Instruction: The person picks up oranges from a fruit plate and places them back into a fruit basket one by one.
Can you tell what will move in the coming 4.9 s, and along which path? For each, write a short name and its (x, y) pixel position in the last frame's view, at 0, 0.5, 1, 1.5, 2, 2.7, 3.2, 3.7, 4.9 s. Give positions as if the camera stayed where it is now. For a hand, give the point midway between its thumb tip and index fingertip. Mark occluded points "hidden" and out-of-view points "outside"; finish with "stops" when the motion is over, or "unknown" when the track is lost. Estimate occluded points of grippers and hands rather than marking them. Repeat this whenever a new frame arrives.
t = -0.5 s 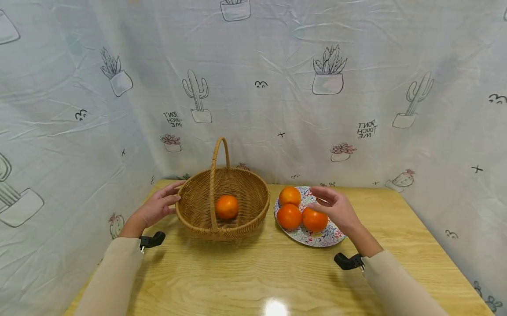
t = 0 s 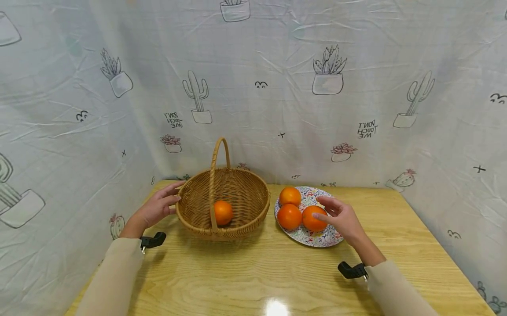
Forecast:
orange: (314, 219) (315, 219) (315, 219) (315, 219) (314, 219) (315, 218) (315, 219) (312, 213) (272, 191)
right hand: (314, 207) (313, 212) (311, 215) (310, 214) (310, 213) (310, 213) (310, 214) (307, 208) (266, 181)

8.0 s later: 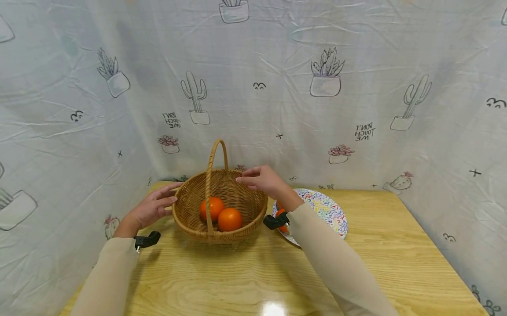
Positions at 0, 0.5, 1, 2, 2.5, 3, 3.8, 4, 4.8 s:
right hand: (236, 178) (241, 182) (258, 185) (286, 201) (287, 210) (284, 213) stops

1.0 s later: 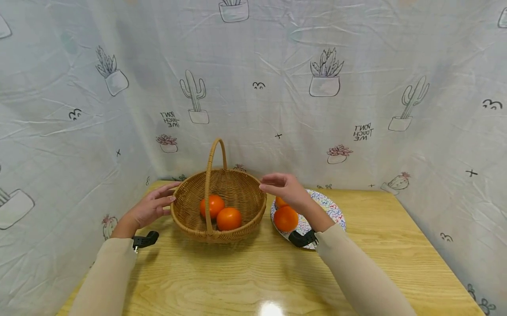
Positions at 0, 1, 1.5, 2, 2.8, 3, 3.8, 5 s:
right hand: (258, 185) (285, 201) (286, 209) (282, 212) (282, 215) (282, 215) (285, 214) (276, 207)

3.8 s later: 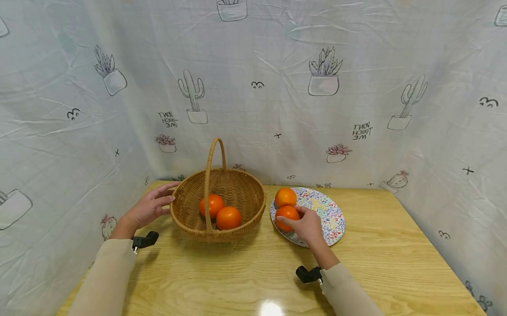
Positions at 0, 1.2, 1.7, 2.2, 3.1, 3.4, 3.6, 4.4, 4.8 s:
orange: (288, 219) (279, 211) (279, 200) (270, 191) (247, 183) (241, 181) (238, 180) (234, 190) (234, 198)
right hand: (284, 213) (276, 207) (275, 195) (266, 187) (241, 180) (236, 178) (232, 178) (229, 188) (229, 189)

